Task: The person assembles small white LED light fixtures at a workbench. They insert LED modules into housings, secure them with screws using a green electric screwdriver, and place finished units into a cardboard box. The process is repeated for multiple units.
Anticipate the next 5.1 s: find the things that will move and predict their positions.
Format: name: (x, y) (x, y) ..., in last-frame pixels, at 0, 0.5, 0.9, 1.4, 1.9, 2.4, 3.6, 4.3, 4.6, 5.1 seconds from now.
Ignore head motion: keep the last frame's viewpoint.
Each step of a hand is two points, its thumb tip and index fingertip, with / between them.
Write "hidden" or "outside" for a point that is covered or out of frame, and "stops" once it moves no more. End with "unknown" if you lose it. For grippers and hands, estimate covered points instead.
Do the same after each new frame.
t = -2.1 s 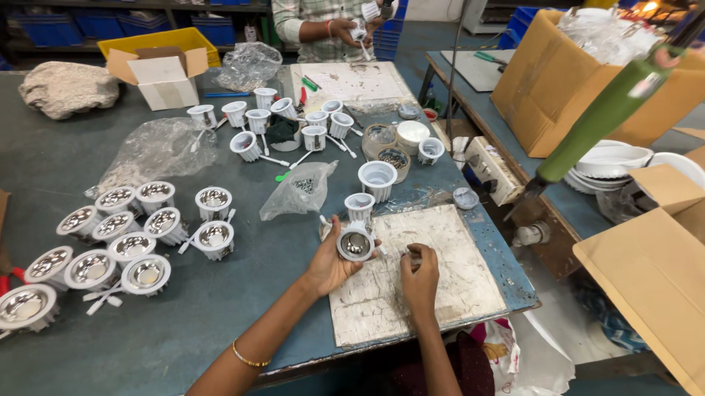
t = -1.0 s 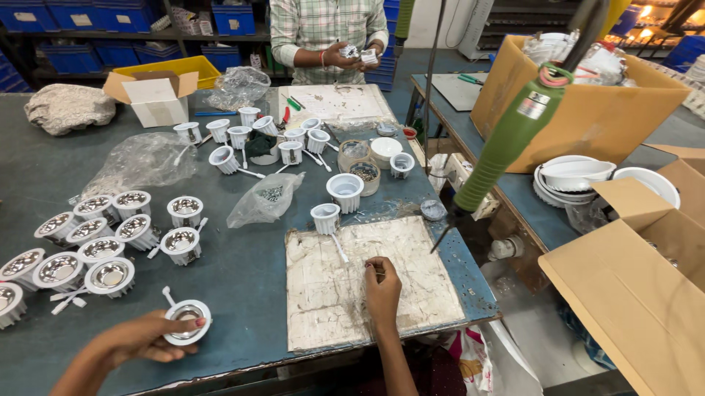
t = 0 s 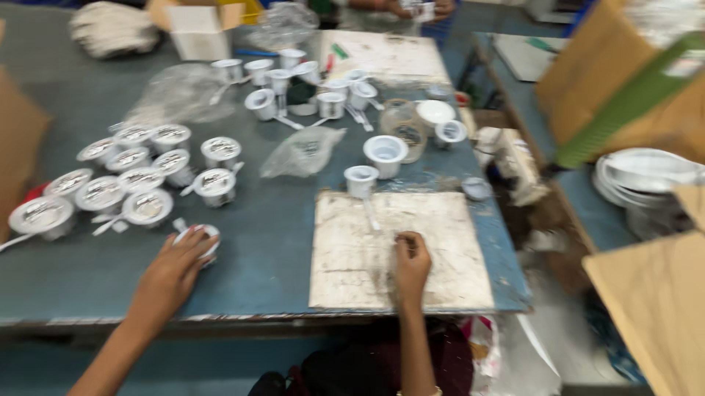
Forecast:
white LED downlight with chrome reflector: (201, 242) (211, 241) (207, 245) (206, 226) (184, 210) stops
small white light housing with cable: (360, 180) (360, 180) (360, 180) (360, 180) (360, 180) (362, 179) (372, 281) (375, 280) (374, 278) (379, 283)
left hand: (205, 262)/(214, 237) (218, 259)/(214, 247) (223, 264)/(196, 227) (219, 247)/(206, 236) (280, 225)/(274, 200) (386, 186)/(363, 158) (367, 314)/(393, 280) (372, 314)/(398, 280) stops
right hand: (401, 241)/(398, 238) (415, 239)/(413, 237) (418, 240)/(415, 237) (415, 240)/(413, 238) (410, 240)/(407, 238) (403, 239)/(399, 236) (409, 277)/(402, 270) (374, 300)/(375, 288) (371, 303)/(374, 286) (381, 315)/(389, 288)

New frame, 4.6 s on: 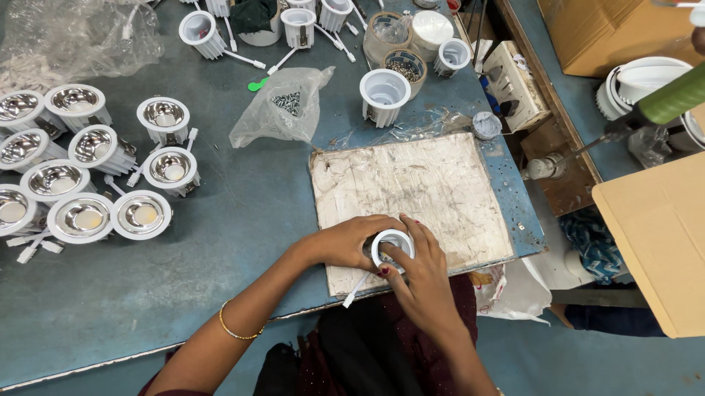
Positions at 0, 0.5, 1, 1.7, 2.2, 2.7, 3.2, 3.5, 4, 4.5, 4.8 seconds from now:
small white light housing with cable: (392, 251) (398, 254) (379, 250) (369, 243) (352, 242) (363, 243) (387, 255) (396, 258) (401, 256) (404, 255) (413, 255)
small chrome reflector cup: hidden hidden hidden hidden hidden (674, 212) (399, 261) (399, 258) (403, 254) (406, 256) hidden
left hand: (387, 279)/(407, 236) (391, 280)/(410, 237) (372, 278)/(391, 235) (365, 257)/(378, 232) (348, 241)/(362, 228) (357, 266)/(376, 227) (378, 284)/(404, 242) (385, 285)/(410, 242) (392, 283)/(415, 240) (395, 284)/(417, 240) (409, 272)/(423, 244)
right hand: (385, 269)/(384, 250) (399, 282)/(402, 252) (570, 221)/(591, 204) outside outside (697, 214)/outside (409, 252)/(407, 240) (405, 246)/(400, 234) (399, 272)/(403, 231) (410, 290)/(403, 248) (411, 288)/(420, 243)

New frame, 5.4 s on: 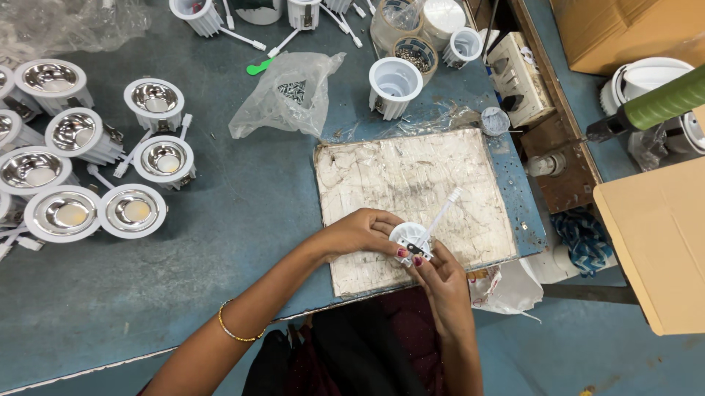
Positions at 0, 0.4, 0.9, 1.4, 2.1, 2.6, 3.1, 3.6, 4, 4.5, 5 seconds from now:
small white light housing with cable: (410, 243) (407, 246) (404, 248) (405, 244) (403, 239) (396, 228) (397, 241) stops
left hand: (400, 253)/(409, 230) (395, 249)/(404, 232) (397, 241)/(401, 236) (405, 250)/(409, 230) (404, 247)/(410, 227) (401, 231)/(407, 217) (404, 244)/(408, 231) stops
right hand: (419, 261)/(418, 239) (418, 265)/(429, 239) (413, 268)/(425, 240) (412, 264)/(427, 238) (408, 261)/(423, 237) (421, 170)/(425, 153) (442, 167)/(443, 160) (427, 274)/(433, 263) (419, 270)/(425, 262) (419, 278)/(421, 264) (448, 181)/(444, 170)

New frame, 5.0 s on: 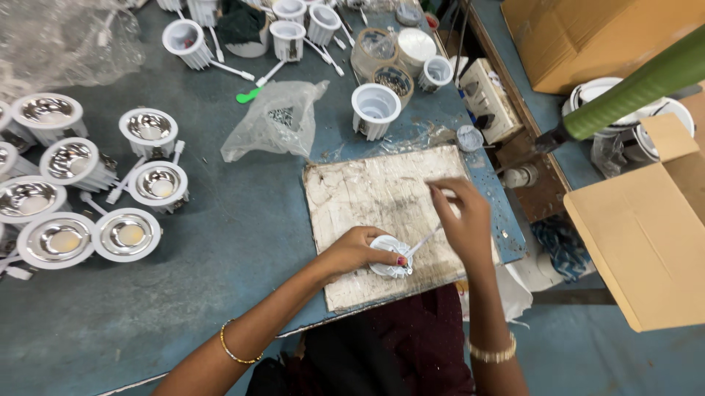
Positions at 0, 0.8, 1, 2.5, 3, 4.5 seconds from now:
small white light housing with cable: (390, 256) (394, 256) (393, 258) (394, 258) (395, 256) (392, 278)
left hand: (397, 262)/(397, 247) (402, 263)/(398, 240) (401, 265)/(396, 239) (400, 265)/(399, 240) (403, 265)/(401, 240) (390, 284)/(403, 268)
right hand: (432, 195)/(428, 185) (401, 152)/(401, 146) (414, 230)/(406, 224) (406, 258)/(404, 253) (411, 259)/(406, 252) (411, 298)/(403, 288)

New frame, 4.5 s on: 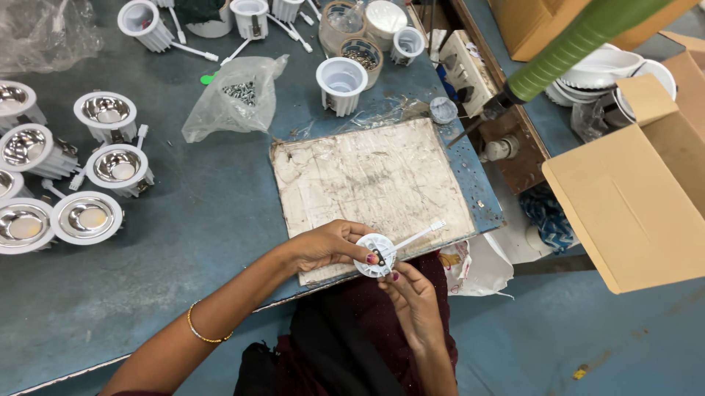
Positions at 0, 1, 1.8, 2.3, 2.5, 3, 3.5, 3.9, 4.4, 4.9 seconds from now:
left hand: (370, 260)/(386, 245) (355, 247)/(356, 236) (361, 270)/(387, 237) (359, 271)/(391, 240) (358, 270)/(391, 239) (359, 266)/(390, 238) stops
right hand: (395, 275)/(388, 265) (378, 267)/(370, 261) (374, 273)/(365, 268) (371, 276)/(365, 277) (370, 275)/(364, 275) (368, 277)/(366, 275) (381, 269)/(373, 268) (377, 262)/(368, 263) stops

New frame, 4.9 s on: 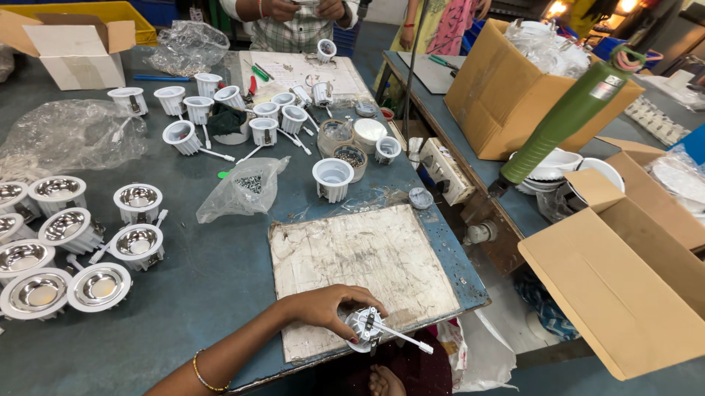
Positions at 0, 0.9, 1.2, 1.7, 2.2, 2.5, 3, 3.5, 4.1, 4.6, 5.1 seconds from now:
small white light housing with cable: (363, 328) (365, 324) (365, 325) (362, 325) (365, 326) (365, 325) (365, 326) (373, 326) (383, 320) (386, 318) (388, 317)
left hand: (351, 344)/(383, 316) (352, 339)/(385, 311) (352, 341)/(385, 313) (351, 341)/(384, 313) (351, 341)/(384, 314) (353, 341)/(386, 313) (353, 342)/(386, 313) (362, 340)/(392, 313) (375, 333)/(401, 308) stops
right hand: (370, 345)/(360, 347) (369, 344)/(359, 345) (369, 342)/(358, 344) (368, 343)/(358, 345) (370, 347)/(360, 349) (369, 345)/(360, 348) (369, 341)/(359, 344) (371, 336)/(360, 339) (365, 330)/(355, 334) unknown

